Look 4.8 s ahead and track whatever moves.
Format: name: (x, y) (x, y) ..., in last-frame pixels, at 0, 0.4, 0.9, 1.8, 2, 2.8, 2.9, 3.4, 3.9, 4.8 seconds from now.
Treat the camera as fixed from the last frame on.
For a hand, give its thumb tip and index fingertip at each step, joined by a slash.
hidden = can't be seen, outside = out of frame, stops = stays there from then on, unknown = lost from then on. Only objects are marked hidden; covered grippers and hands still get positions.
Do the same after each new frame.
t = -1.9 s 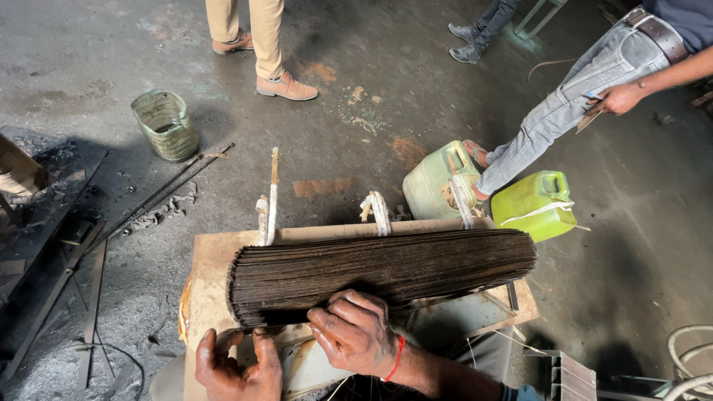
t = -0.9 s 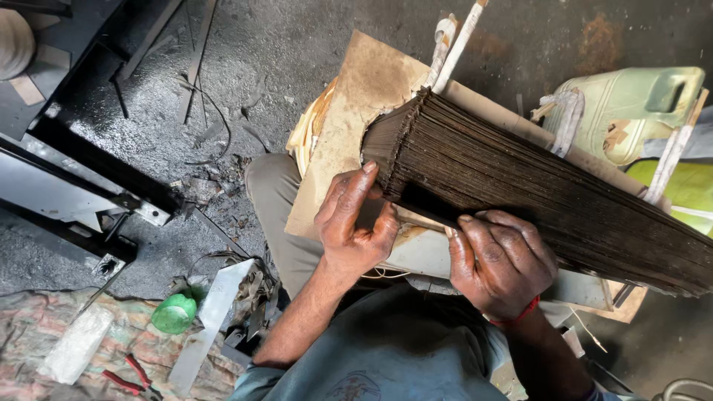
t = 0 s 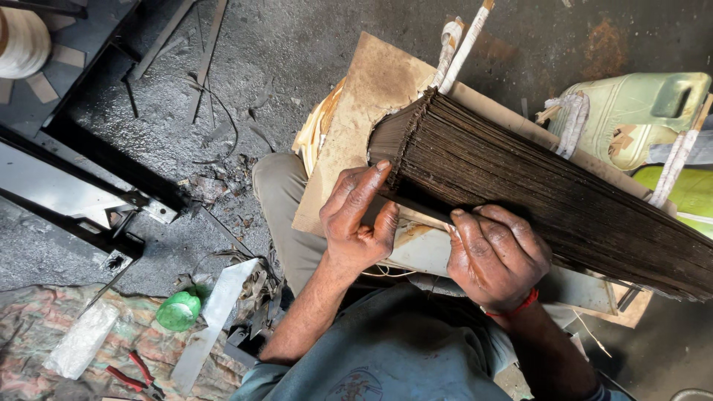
thin notched metal lamination sheet: (518, 243) (526, 257) (512, 250) (531, 254) (535, 255) (536, 255) (534, 254) (533, 255) (525, 250) (526, 249)
left hand: (390, 201)/(383, 166) (374, 192)/(353, 150) (374, 184)/(360, 165) (379, 190)/(342, 186) (372, 187)/(339, 182) (430, 227)/(439, 219) (431, 224)/(442, 220) (437, 219)/(443, 227) (447, 223)/(452, 227) (451, 234)/(437, 232)
right hand: (455, 216)/(458, 209) (449, 213)/(449, 202) (545, 260)/(557, 266) (571, 267)/(587, 274) (562, 264)/(580, 272) (584, 273)/(587, 272) (585, 273)/(586, 276) (589, 279)/(582, 277) (578, 278)/(577, 275) (608, 280)/(605, 293)

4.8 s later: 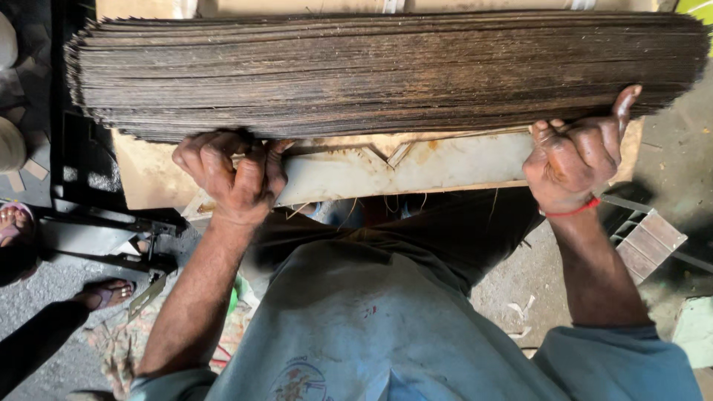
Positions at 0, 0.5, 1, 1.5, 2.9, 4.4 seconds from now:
thin notched metal lamination sheet: (392, 178) (391, 167) (384, 166) (388, 201) (390, 202) (385, 231)
left hand: (286, 151)/(259, 155) (272, 147)/(249, 147) (334, 199)/(335, 139) (331, 221)/(338, 195) (336, 220)/(337, 189) (333, 281)/(326, 221)
right hand: (546, 126)/(548, 144) (428, 190)/(427, 167) (410, 193)/(397, 154) (407, 213)/(404, 205) (416, 216)/(415, 198) (447, 259)/(444, 202)

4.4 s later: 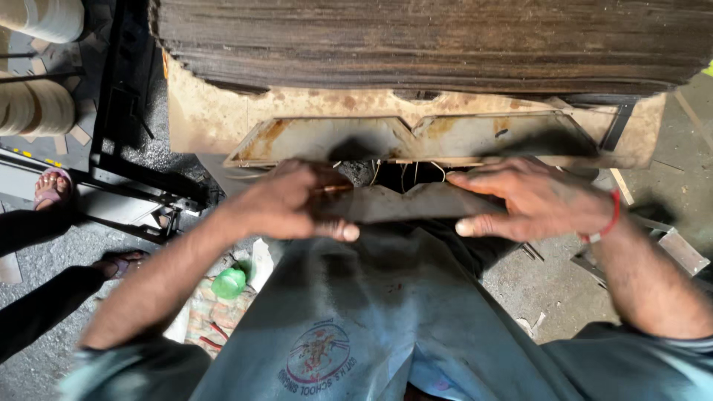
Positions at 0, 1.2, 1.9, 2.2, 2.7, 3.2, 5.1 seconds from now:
thin notched metal lamination sheet: (403, 206) (407, 201) (410, 156) (415, 181) (391, 214) (342, 188) hidden
left hand: (352, 233)/(350, 182) (369, 200)/(326, 210) (370, 174)/(367, 127) (361, 197)/(356, 161) (191, 193)/(119, 147) (219, 158)/(97, 105) (469, 135)/(477, 108)
right hand: (464, 227)/(464, 178) (475, 221)/(468, 190) (441, 180)/(459, 125) (444, 199)/(464, 152) (436, 255)/(452, 188) (418, 252)/(402, 193) (616, 113)/(644, 104)

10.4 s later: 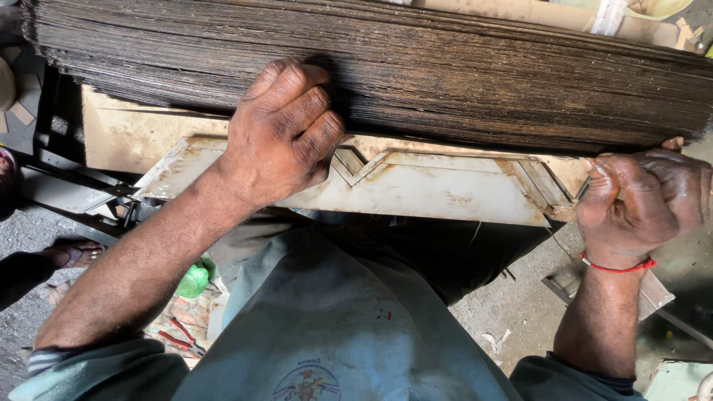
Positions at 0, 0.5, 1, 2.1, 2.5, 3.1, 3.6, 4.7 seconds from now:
thin notched metal lamination sheet: (352, 198) (352, 198) (352, 198) (352, 198) (352, 198) (352, 198) (352, 198) (308, 154)
left hand: (324, 167)/(328, 127) (325, 163)/(328, 128) (325, 162)/(329, 127) (331, 144)/(336, 133) (317, 151)/(311, 143) (306, 145)/(299, 141) (322, 128)/(313, 132) (174, 155)/(150, 139)
right hand: (600, 175)/(600, 165) (592, 171)/(600, 163) (596, 177)/(600, 168) (595, 175)/(594, 169) (575, 163)/(576, 152) (549, 158)/(560, 159) (531, 144)/(565, 162) (363, 166)/(352, 146)

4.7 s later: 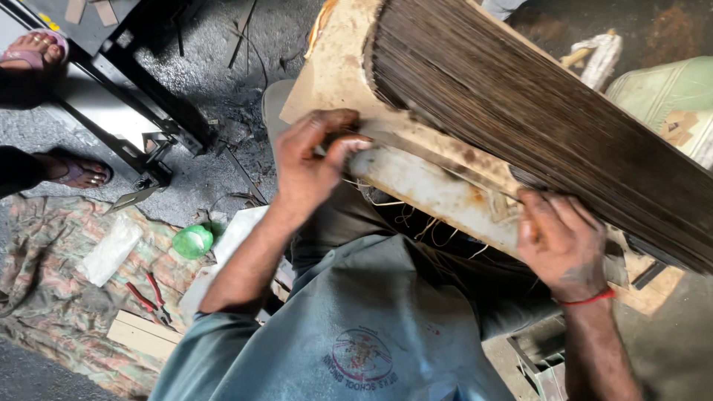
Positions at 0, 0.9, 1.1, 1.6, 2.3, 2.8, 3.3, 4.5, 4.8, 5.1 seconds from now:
thin notched metal lamination sheet: (496, 187) (477, 136) (476, 133) (502, 178) (520, 187) (514, 183) (516, 185) (521, 180) (521, 184) (513, 185)
left hand: (362, 140)/(353, 120) (388, 138)/(350, 83) (385, 136)/(344, 75) (357, 92)/(340, 77) (355, 98)/(330, 69) (357, 102)/(322, 58) (357, 105)/(316, 51) (410, 136)/(422, 128) (417, 135)/(423, 135) (422, 132)/(425, 139)
right hand: (521, 210)/(519, 192) (440, 118)/(447, 104) (427, 114)/(431, 97) (531, 201)/(548, 206) (575, 220)/(591, 234) (581, 226)/(593, 237) (560, 214)/(580, 231) (580, 220)/(577, 222) (580, 223)/(573, 223) (577, 228)/(571, 226)

